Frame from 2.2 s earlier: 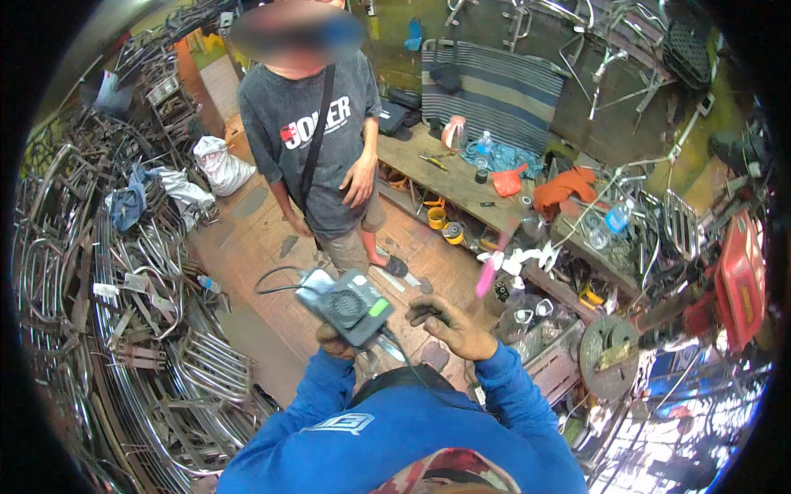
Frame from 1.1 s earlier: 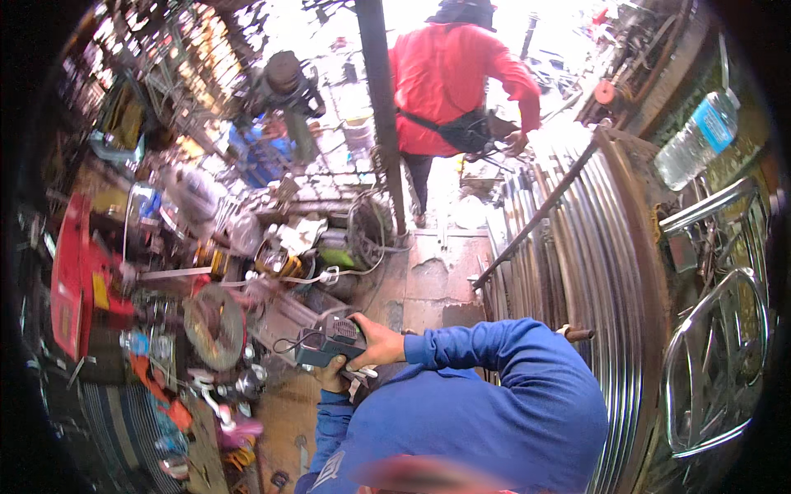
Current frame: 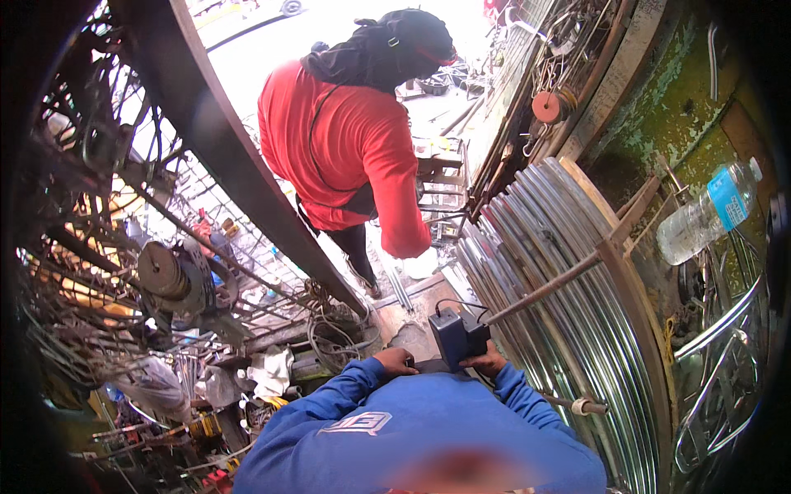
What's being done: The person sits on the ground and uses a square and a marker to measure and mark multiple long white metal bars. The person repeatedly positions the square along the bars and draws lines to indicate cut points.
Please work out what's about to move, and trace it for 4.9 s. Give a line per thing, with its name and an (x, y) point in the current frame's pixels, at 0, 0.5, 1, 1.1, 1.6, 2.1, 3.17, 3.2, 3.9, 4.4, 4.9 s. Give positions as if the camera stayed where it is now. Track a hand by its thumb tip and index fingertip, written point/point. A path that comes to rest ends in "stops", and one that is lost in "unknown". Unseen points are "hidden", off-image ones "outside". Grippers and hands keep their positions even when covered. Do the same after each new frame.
dark electronic device with fan and battery pack: (459, 337) (420, 316) (411, 327) (408, 331) (417, 335) (422, 335) (413, 337) (413, 337) (417, 334) (425, 332) (429, 332)
left hand: (416, 372)/(412, 365) (409, 349)/(409, 345) (391, 350)/(374, 346) (388, 350)/(376, 345) (388, 356)/(390, 341) (388, 355)/(389, 344) (391, 347)/(397, 329) (391, 348)/(397, 330) (384, 351)/(392, 341) (380, 340)/(387, 340) (388, 347)/(377, 344)
right hand: (459, 365)/(457, 340) (431, 343)/(423, 311) (425, 348)/(423, 313) (426, 352)/(421, 316) (440, 358)/(432, 324) (446, 355)/(440, 321) (436, 344)/(431, 325) (435, 344)/(430, 324) (434, 349)/(425, 325) (437, 351)/(428, 324) (435, 350)/(433, 324)

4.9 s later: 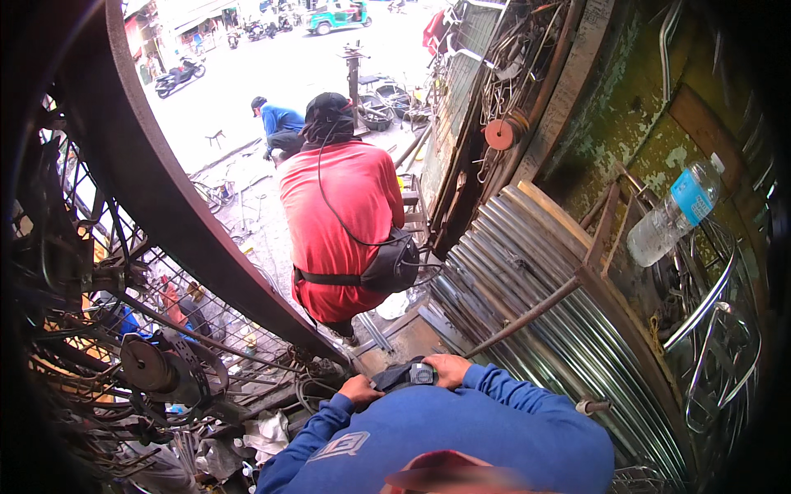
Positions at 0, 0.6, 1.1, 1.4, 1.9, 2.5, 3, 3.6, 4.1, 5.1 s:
dark electronic device with fan and battery pack: (420, 373) (407, 376) (398, 373) (399, 375) hidden hidden hidden hidden hidden hidden
left hand: (384, 395)/(371, 394) (385, 385)/(376, 380) (390, 373)/(380, 374) (393, 371)/(384, 372) (405, 361)/(398, 357) (391, 379)/(383, 378) (365, 393)/(364, 400) (403, 341)/(397, 340) (419, 312)/(416, 311) (351, 236)/(353, 229)
right hand: (431, 389)/(423, 365) (422, 391)/(412, 370) (416, 388)/(405, 370) (415, 384)/(410, 376) (408, 386)/(407, 374) (420, 385)/(417, 367) (416, 367)/(418, 367) (411, 351)/(414, 333) (438, 321)/(440, 305) (360, 266)/(365, 275)

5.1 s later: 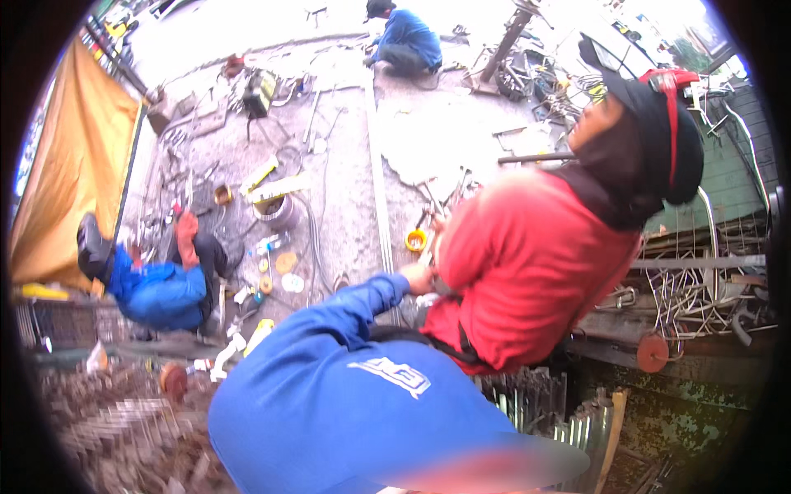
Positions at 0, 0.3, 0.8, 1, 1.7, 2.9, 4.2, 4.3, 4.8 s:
left hand: (434, 293)/(441, 280) (409, 287)/(427, 269) (296, 219)/(292, 209) (282, 216)/(281, 219) (293, 145)/(295, 161) (260, 56)/(259, 61) outside outside outside
right hand: (427, 347)/(426, 344) (406, 323)/(408, 326) (377, 222)/(381, 231) (390, 176)/(385, 190) (355, 77)/(354, 86) (323, 15)/(327, 16) outside outside outside

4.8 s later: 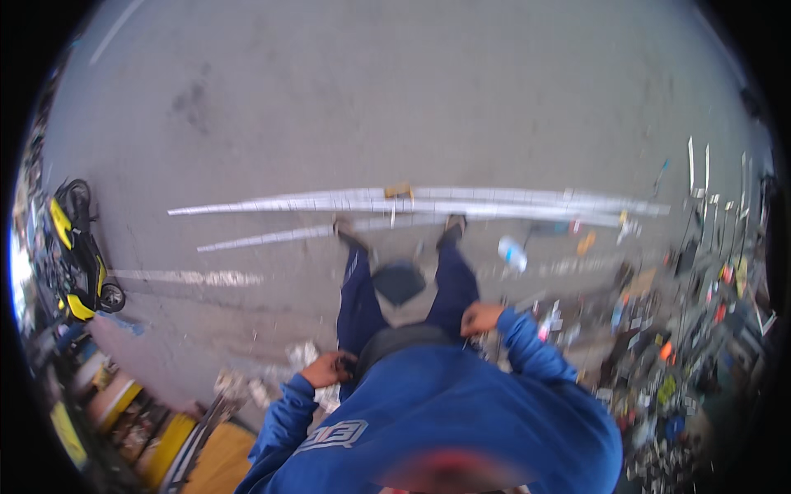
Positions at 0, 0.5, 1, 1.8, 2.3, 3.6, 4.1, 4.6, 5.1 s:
white marker with black cap: hidden (371, 227) (311, 228) (335, 240) (347, 246) (410, 204) (421, 182) (427, 184) (444, 179)
left hand: (350, 373)/(353, 357) (384, 194)/(387, 196) (317, 227)/(319, 225) (337, 299)/(330, 287) (367, 211)/(367, 216) (405, 193)/(403, 180) (399, 199)/(401, 202) (397, 198)/(395, 195) (377, 199)/(371, 195)
right hand: (464, 329)/(464, 327) (400, 222)/(400, 211) (367, 286)/(367, 281) (483, 394)/(487, 379) (452, 285)/(456, 277) (409, 215)/(409, 199) (412, 186)/(416, 184) (418, 189)/(424, 185) (435, 188)/(440, 180)

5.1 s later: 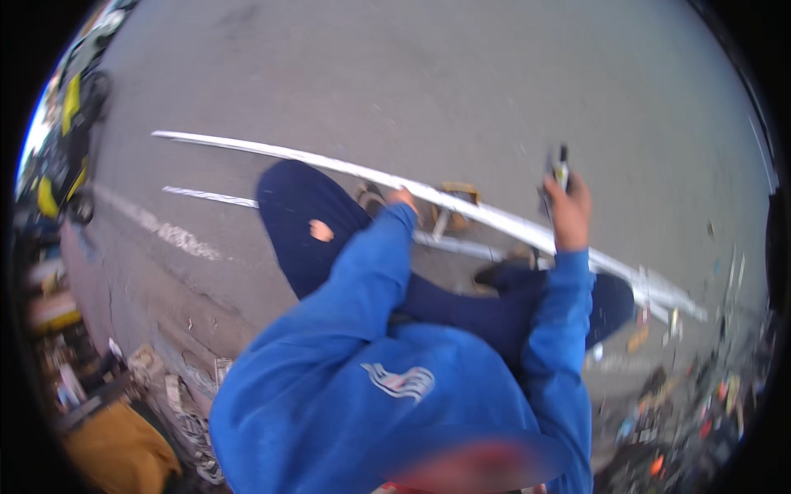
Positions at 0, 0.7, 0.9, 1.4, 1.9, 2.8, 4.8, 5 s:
white marker with black cap: (562, 170) (497, 222) (492, 219) (466, 210) (470, 212) (474, 214) (510, 200) (549, 178)
small metal try square: (440, 224) (440, 224) (440, 224) (444, 216) (451, 209) (451, 209) (450, 227) (450, 227)
left hand: (408, 206)/(401, 198) (422, 198)/(419, 202) (415, 189)/(416, 190) (438, 215)/(430, 212) (458, 211)/(462, 216) (458, 210)/(460, 213) (501, 198)/(505, 185) (515, 193)/(514, 192)
right hand: (546, 179)/(550, 172) (507, 234)/(504, 220) (501, 229)/(500, 216) (474, 219)/(474, 207) (476, 224)/(478, 209) (480, 225)/(481, 212) (513, 209)/(512, 203) (559, 171)/(536, 170)

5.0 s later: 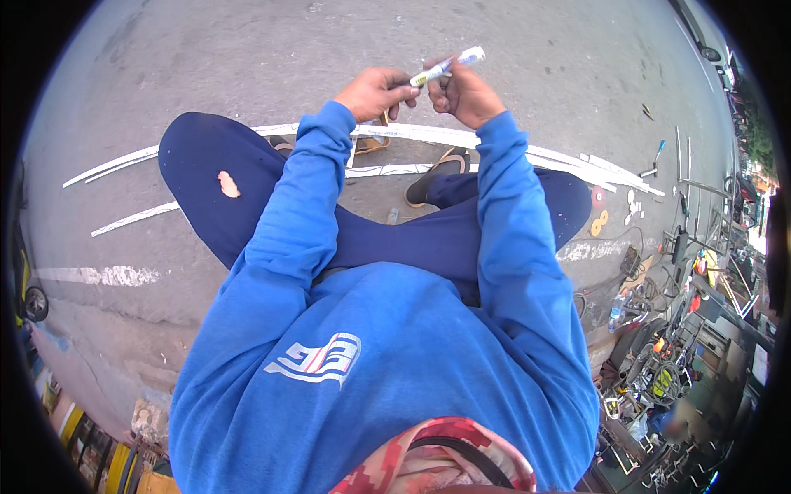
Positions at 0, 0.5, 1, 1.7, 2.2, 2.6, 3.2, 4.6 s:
white marker with black cap: (445, 68) (574, 74) (443, 106) (411, 132) (416, 130) (445, 142) (414, 137) (429, 134)
left hand: (411, 94)/(412, 95) (382, 114)/(387, 126) (372, 137)/(375, 144) stops
right hand: (451, 54)/(427, 64) (560, 58)/(546, 54) (424, 101)/(424, 101) (408, 149)/(402, 128) (410, 132)/(410, 118) (430, 135)/(430, 132) (409, 148)/(408, 130) (418, 130)/(422, 123)

